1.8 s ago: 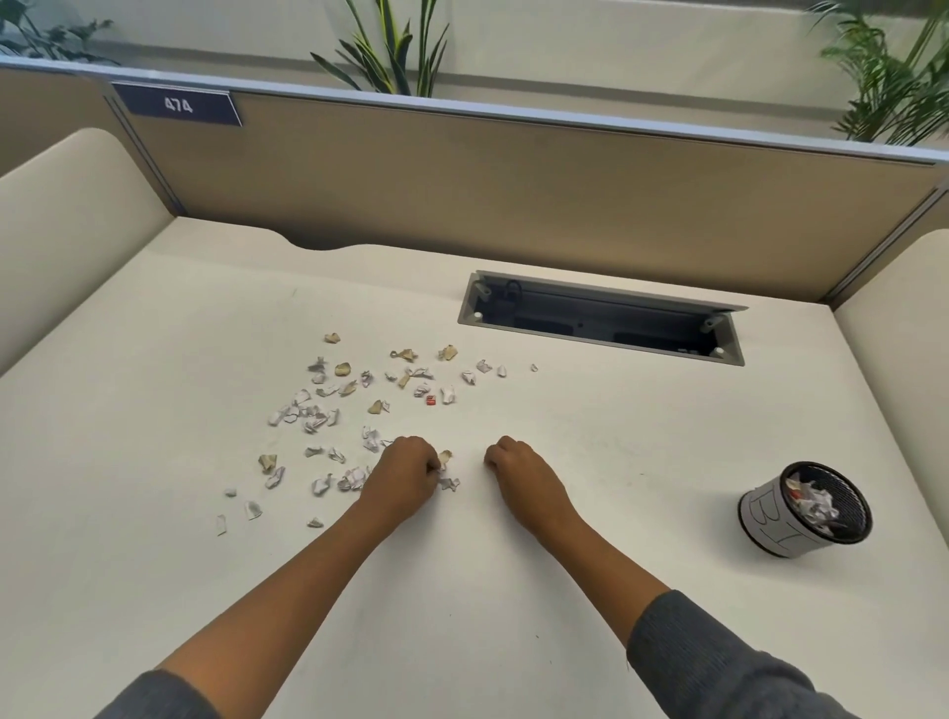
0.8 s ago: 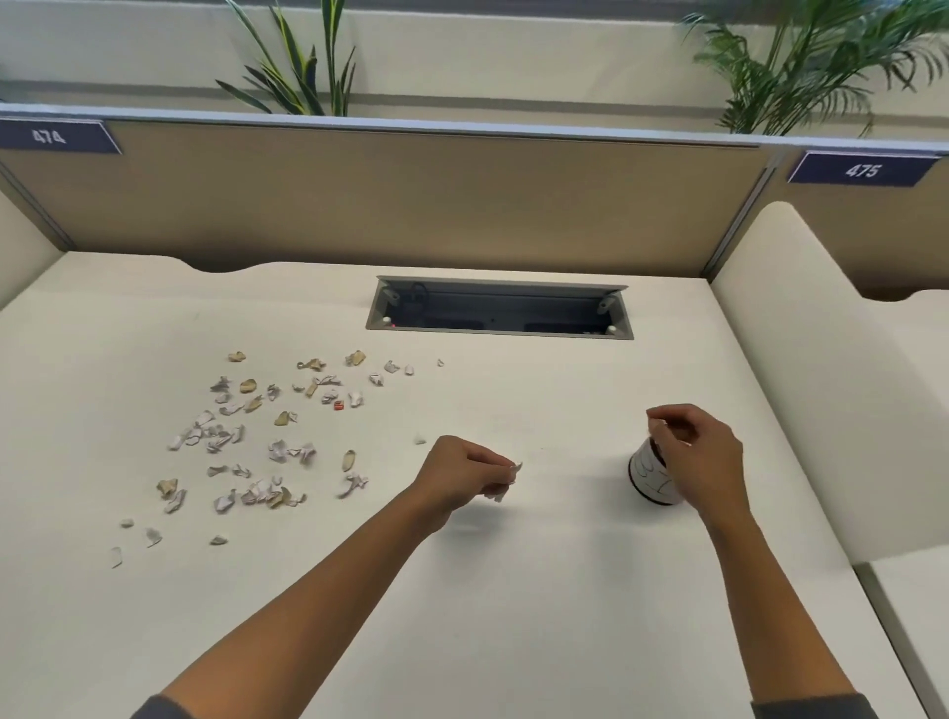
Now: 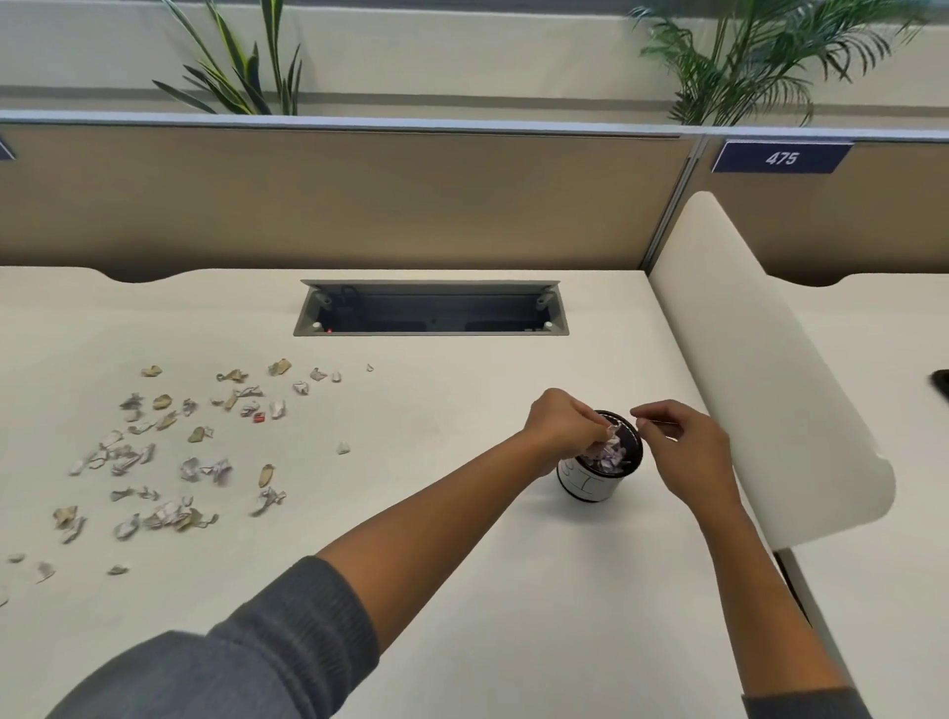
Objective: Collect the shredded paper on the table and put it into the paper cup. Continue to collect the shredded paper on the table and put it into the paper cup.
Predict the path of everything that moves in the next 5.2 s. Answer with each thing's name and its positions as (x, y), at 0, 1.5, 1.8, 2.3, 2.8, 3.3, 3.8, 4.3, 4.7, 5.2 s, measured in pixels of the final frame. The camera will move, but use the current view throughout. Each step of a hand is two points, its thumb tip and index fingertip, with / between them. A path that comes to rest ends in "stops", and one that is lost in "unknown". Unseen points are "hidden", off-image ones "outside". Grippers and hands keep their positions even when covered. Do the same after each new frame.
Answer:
large handful of paper scraps: (178, 516) (178, 516) (178, 516) (178, 516) (178, 516) (178, 516) (178, 516) (119, 603) (95, 601) (119, 589)
left hand: (606, 437)/(606, 435) (270, 516)/(291, 473) (254, 530)/(283, 500) (224, 538)/(248, 534) (89, 533)/(92, 520) (52, 563)/(50, 551) (47, 581)/(53, 564) (88, 568)/(103, 562) (76, 572)/(69, 575) (101, 560)/(101, 561)
right hand: (644, 424)/(632, 417) (390, 462)/(374, 457) (343, 471)/(344, 435) (295, 496)/(292, 488) (203, 563)/(191, 573) outside (87, 677)/(101, 684) (86, 548)/(81, 549) (159, 536)/(180, 470) (192, 539)/(203, 542)

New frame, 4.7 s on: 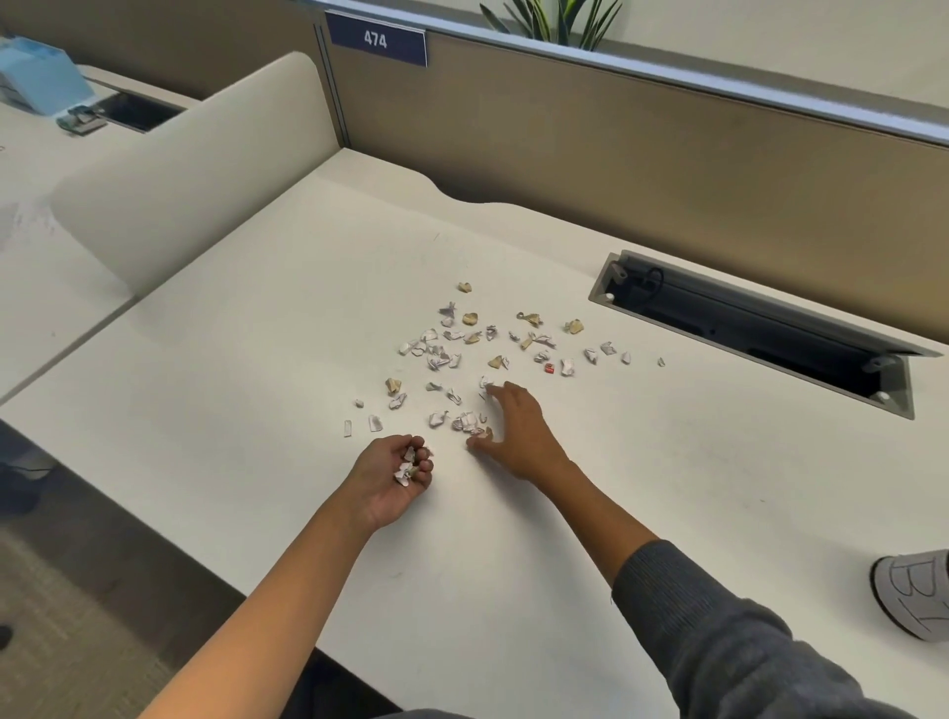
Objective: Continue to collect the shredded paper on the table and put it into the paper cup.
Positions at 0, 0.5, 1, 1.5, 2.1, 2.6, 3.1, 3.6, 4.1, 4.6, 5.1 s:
large handful of paper scraps: (406, 467) (423, 466) (480, 480) (451, 471) (379, 448) (377, 451) (391, 452) (391, 439) (409, 444) (465, 461) (555, 490)
left hand: (416, 443)/(421, 446) (434, 443)/(442, 446) (489, 449)/(511, 456) (460, 449)/(467, 456) (384, 424)/(388, 429) (381, 427)/(387, 430) (398, 427)/(418, 416) (394, 420)/(401, 420) (413, 425)/(420, 426) (473, 445)/(483, 449) (571, 481)/(586, 478)
right hand: (468, 441)/(488, 390) (491, 457)/(494, 462) (504, 455)/(504, 454) (541, 449)/(541, 429) (444, 457)/(463, 437) (434, 451)/(431, 451) (389, 427)/(385, 430) (437, 402)/(433, 378) (476, 434)/(462, 419) (561, 469)/(552, 466) (583, 480)/(569, 462)

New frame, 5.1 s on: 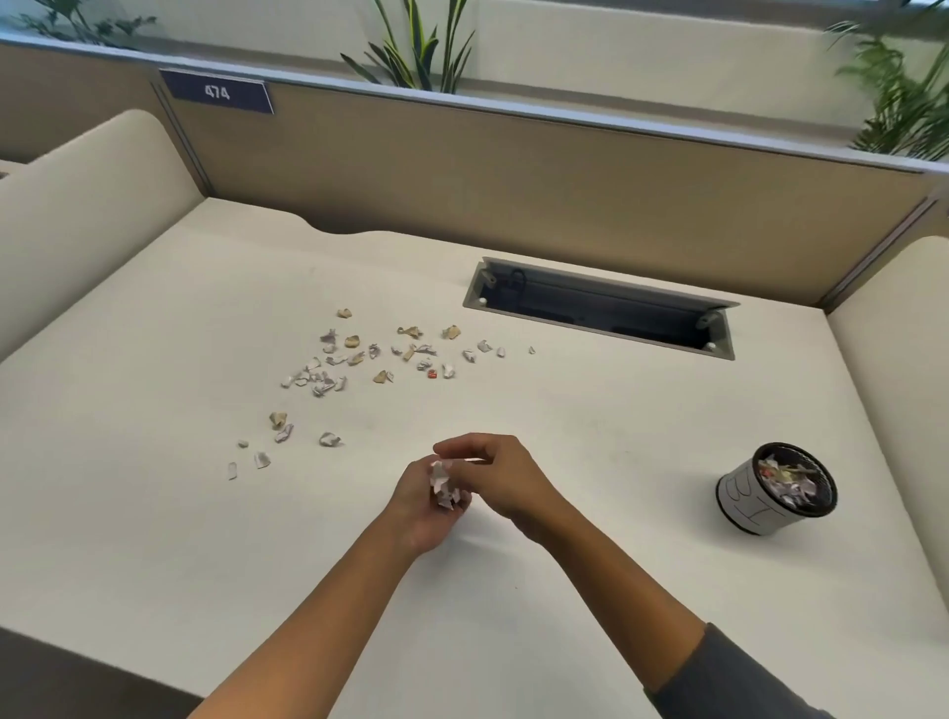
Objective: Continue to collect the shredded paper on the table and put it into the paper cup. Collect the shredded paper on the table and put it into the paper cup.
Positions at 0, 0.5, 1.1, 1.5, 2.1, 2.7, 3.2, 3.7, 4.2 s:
large handful of paper scraps: (446, 483) (549, 473) (689, 484) (685, 482) (797, 473) hidden hidden hidden hidden
left hand: (452, 469)/(463, 463) (560, 448)/(570, 458) (695, 452)/(707, 445) (614, 435)/(607, 426) (604, 505)/(582, 447) (599, 499)/(587, 451) (558, 495)/(565, 465) (441, 402)/(422, 371) (444, 376)/(450, 352)
right hand: (447, 462)/(434, 449) (584, 463)/(567, 454) (678, 456)/(667, 438) (699, 456)/(696, 439) (847, 429)/(800, 433) (779, 484)/(773, 472) (789, 454)/(780, 446) (610, 427)/(598, 419) (560, 439)/(549, 432)

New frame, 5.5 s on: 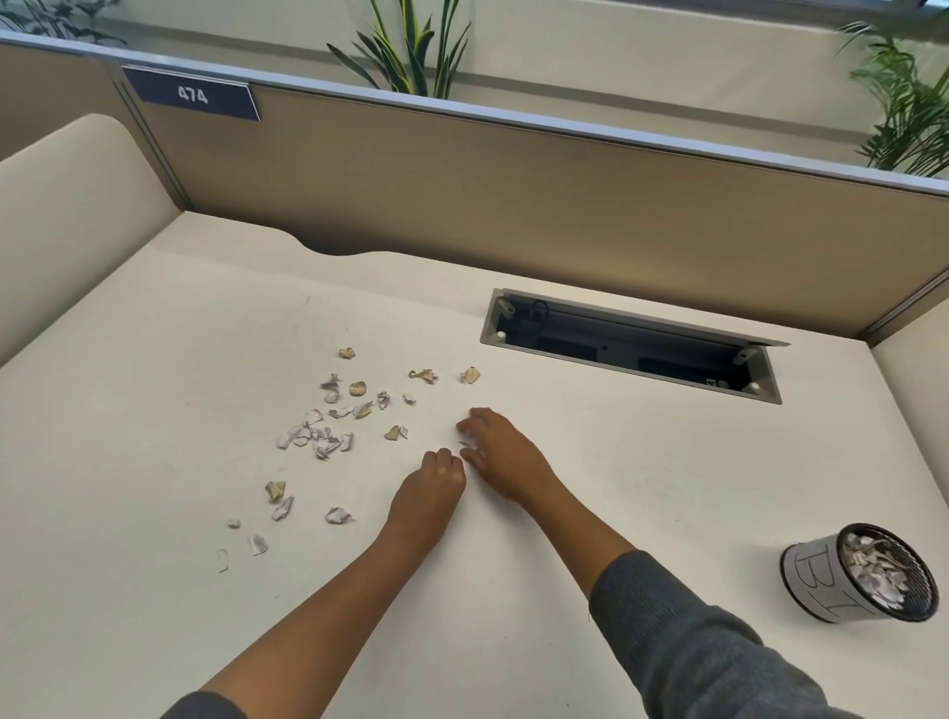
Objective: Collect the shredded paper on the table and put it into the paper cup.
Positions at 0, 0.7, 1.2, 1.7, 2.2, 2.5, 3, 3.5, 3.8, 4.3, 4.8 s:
bunch of white and red paper scraps: (446, 458) hidden hidden (657, 551) (861, 575) (886, 570) hidden hidden hidden hidden hidden
few small white paper scraps: (469, 439) (579, 516) (812, 541) (864, 561) hidden hidden hidden hidden hidden hidden hidden
clump of white paper scraps: (316, 436) (316, 436) (316, 436) (316, 436) (316, 436) (316, 436) (316, 436) (316, 436) (316, 436) (327, 436) (333, 447)
left hand: (414, 543)/(439, 515) (467, 521)/(479, 519) (564, 535)/(575, 527) (661, 559)/(671, 553) (864, 584)/(860, 571) (900, 548)/(877, 539) (825, 539)/(844, 531) (535, 491)/(535, 469) (383, 454)/(354, 413) (326, 463)/(340, 464) (331, 456)/(336, 462)
right hand: (468, 447)/(465, 430) (573, 520)/(558, 523) (801, 541)/(792, 539) (871, 574)/(864, 567) outside/(939, 570) outside (913, 554)/(898, 544) (743, 504)/(730, 500) (686, 494)/(672, 492) (623, 485)/(609, 486) (478, 471)/(467, 471)

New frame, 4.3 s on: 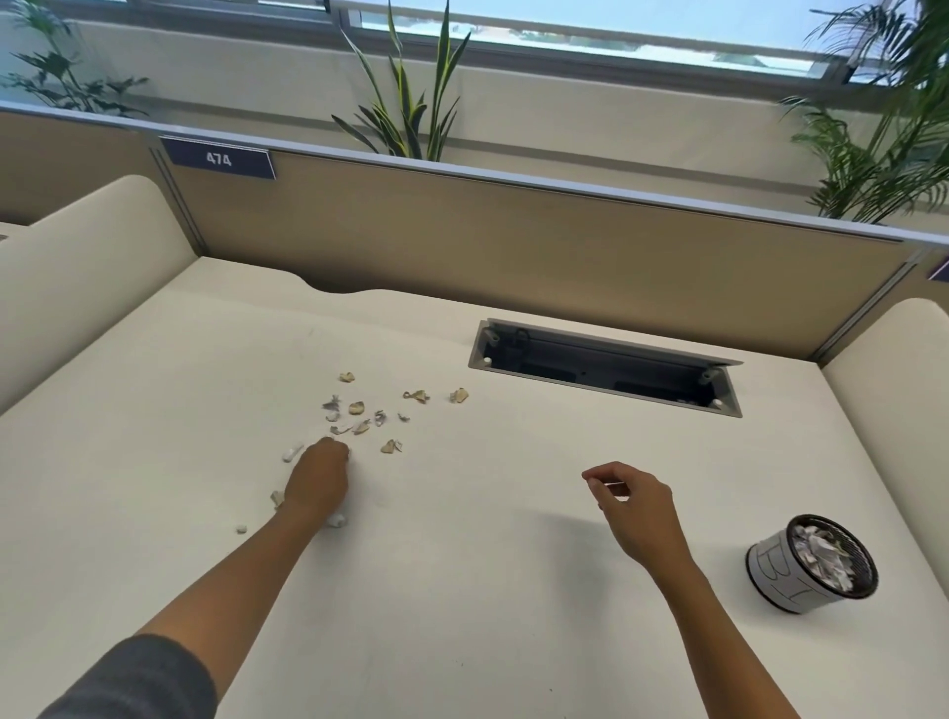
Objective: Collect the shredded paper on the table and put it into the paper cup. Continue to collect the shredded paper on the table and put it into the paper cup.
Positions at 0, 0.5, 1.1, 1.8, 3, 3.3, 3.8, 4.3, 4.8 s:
clump of white paper scraps: (329, 449) (334, 459) (320, 452) (337, 458) (519, 481) (562, 487) (628, 502) (750, 533) (843, 547)
bunch of white and tan paper scraps: (362, 422) (362, 422) (349, 427) (393, 470) (635, 499) (763, 506) (801, 540) hidden hidden
left hand: (328, 473)/(341, 473) (333, 465)/(338, 471) (312, 449)/(314, 436) (333, 453)/(332, 446) (517, 476)/(516, 466) (562, 481)/(561, 472) (625, 495)/(624, 485) (758, 529)/(753, 519) (839, 526)/(841, 528)
right hand: (595, 481)/(583, 482) (467, 474)/(457, 474) (341, 437)/(330, 411) (394, 476)/(386, 482) (640, 506)/(632, 500) (775, 509)/(771, 505) (806, 554)/(803, 546) (869, 537)/(859, 527) (910, 545)/(905, 533)

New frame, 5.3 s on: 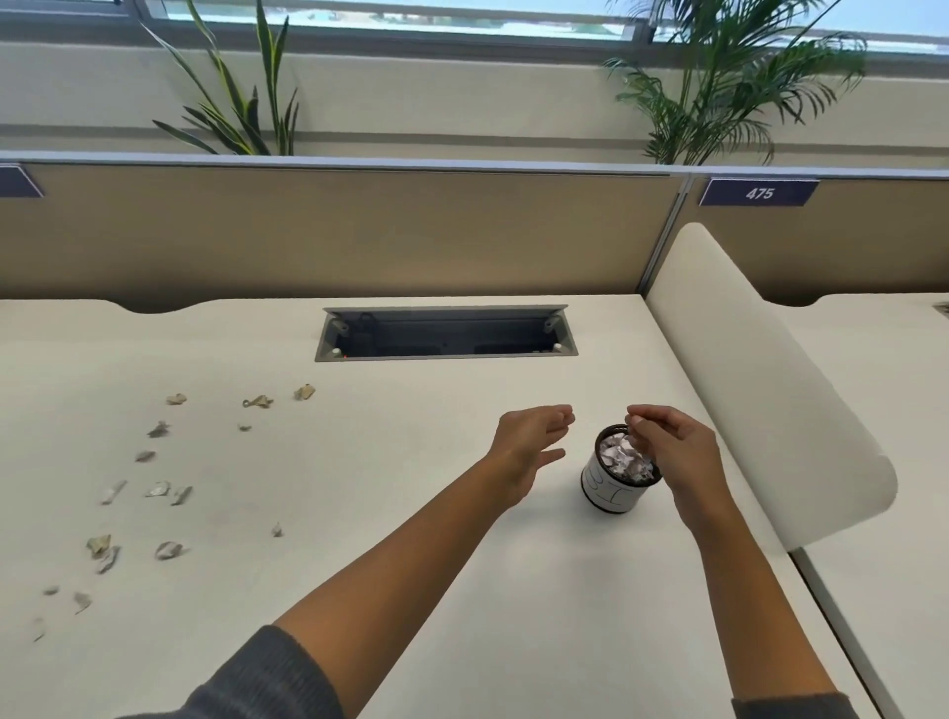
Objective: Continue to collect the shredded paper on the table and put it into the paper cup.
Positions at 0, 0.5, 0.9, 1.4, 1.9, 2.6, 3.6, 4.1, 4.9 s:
small handful of white and tan paper scraps: (102, 553) (102, 553) (102, 553) (102, 553) (151, 545) (164, 554) (120, 575) (98, 578) (11, 576)
left hand: (552, 424)/(566, 416) (333, 464)/(344, 445) (165, 539)/(123, 527) (149, 547)/(64, 562) (151, 557)/(166, 549) (155, 560)/(153, 548) (113, 556)/(117, 549) (80, 557)/(116, 537) outside/(11, 541)
right hand: (630, 422)/(624, 411) (478, 423)/(467, 415) (398, 440)/(386, 435) (372, 462)/(361, 458) (353, 479)/(343, 475) (268, 537)/(264, 519) (187, 568)/(186, 556) (66, 551)/(56, 555) (81, 538)/(90, 488)

